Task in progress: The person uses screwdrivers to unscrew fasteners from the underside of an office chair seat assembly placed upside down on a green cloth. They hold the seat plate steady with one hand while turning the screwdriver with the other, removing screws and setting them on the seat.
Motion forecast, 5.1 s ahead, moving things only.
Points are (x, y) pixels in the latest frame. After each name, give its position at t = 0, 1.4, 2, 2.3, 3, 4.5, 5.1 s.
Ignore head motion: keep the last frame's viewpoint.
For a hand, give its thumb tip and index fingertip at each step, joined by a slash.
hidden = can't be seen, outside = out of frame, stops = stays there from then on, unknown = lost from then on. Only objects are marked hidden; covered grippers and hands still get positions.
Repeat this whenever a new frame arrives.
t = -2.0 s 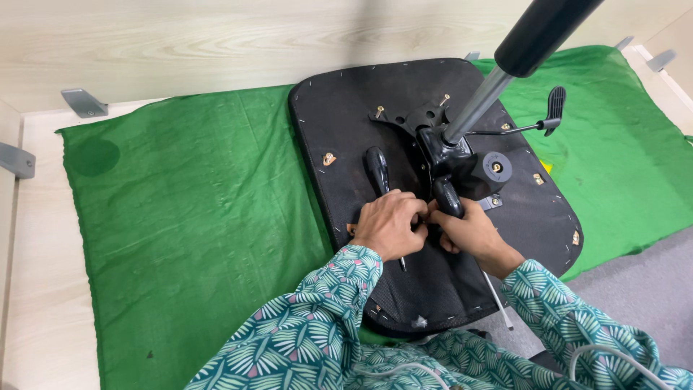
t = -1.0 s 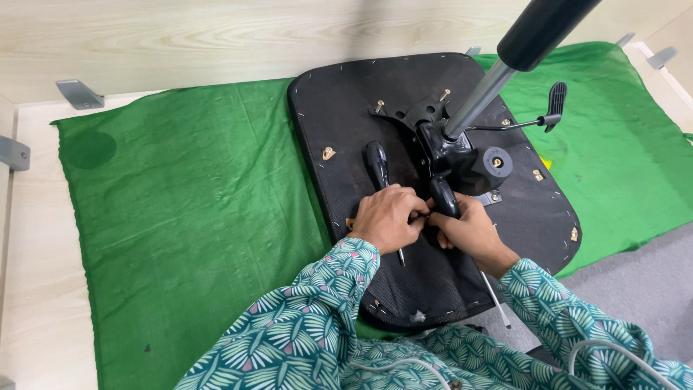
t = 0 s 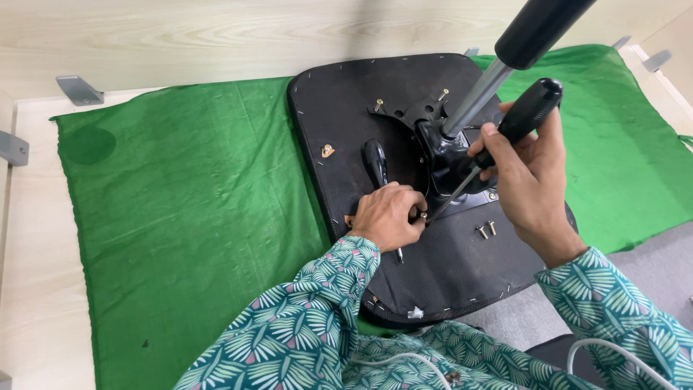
glossy black-handled flathead screwdriver: (486, 157) (502, 156) (479, 159) (482, 160) (509, 166) (553, 167) (453, 215)
right hand: (490, 130)/(507, 109) (476, 138)/(517, 138) (452, 146)/(472, 149) (457, 152)/(473, 153) (486, 164)/(484, 155) (540, 126)/(531, 135) (430, 207)/(425, 211)

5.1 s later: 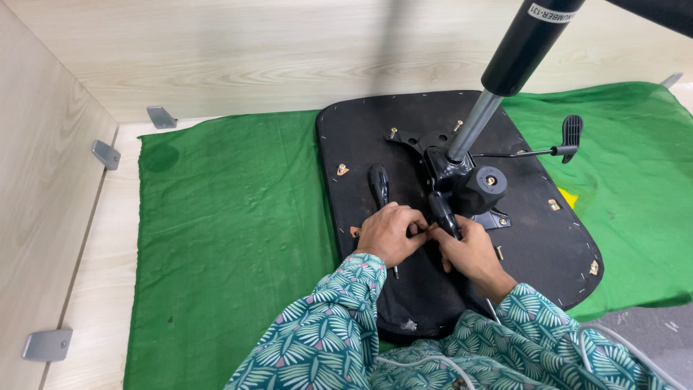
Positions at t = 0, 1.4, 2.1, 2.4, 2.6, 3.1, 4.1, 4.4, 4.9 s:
glossy black-handled flathead screwdriver: (458, 241) (457, 240) (469, 191) (474, 176) (477, 174) (477, 170) (405, 217) (395, 228) (401, 215)
black-handled Phillips screwdriver: (384, 206) (384, 206) (384, 206) (384, 206) (384, 206) (384, 206) (366, 194) (357, 196) (394, 193)
left hand: (425, 237)/(423, 231) (423, 240)/(425, 234) (421, 248)/(425, 238) (426, 248)/(426, 238) (430, 243)/(424, 237) (431, 241)/(422, 237) (374, 199)/(363, 205) (366, 193)/(358, 202) (406, 190)/(394, 189)
right hand: (435, 230)/(432, 235) (436, 232)/(433, 238) (465, 176)/(467, 162) (472, 162)/(485, 142) (474, 165)/(492, 146) (470, 168)/(480, 138) (396, 197)/(410, 170) (385, 216)/(381, 196) (396, 171)/(398, 191)

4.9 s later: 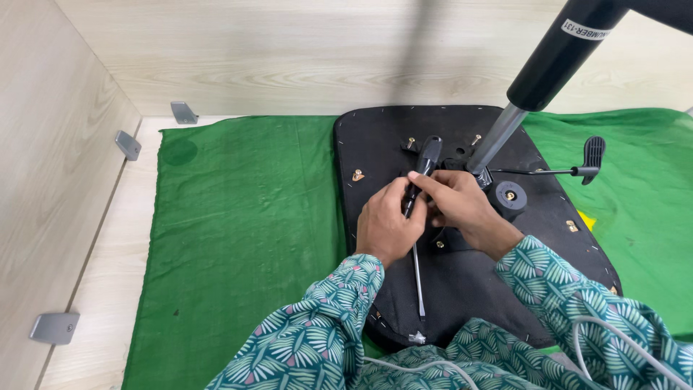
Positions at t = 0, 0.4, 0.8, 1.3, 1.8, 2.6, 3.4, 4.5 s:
black-handled Phillips screwdriver: (412, 197) (491, 172) (485, 189) (496, 201) (486, 203) (486, 203) (509, 216) (475, 255)
left hand: (424, 195)/(412, 193) (438, 246)/(433, 229) (442, 252)/(440, 239) (444, 250)/(441, 242) (444, 249)/(440, 243) (444, 248)/(442, 244) (444, 253)/(440, 249) (441, 247)/(437, 245)
right hand: (415, 175)/(415, 195) (494, 154)/(500, 155) (475, 185)/(489, 179) (492, 196)/(506, 190) (472, 206)/(492, 199) (470, 199)/(482, 195) (484, 197)/(489, 198) (449, 237)/(447, 245)

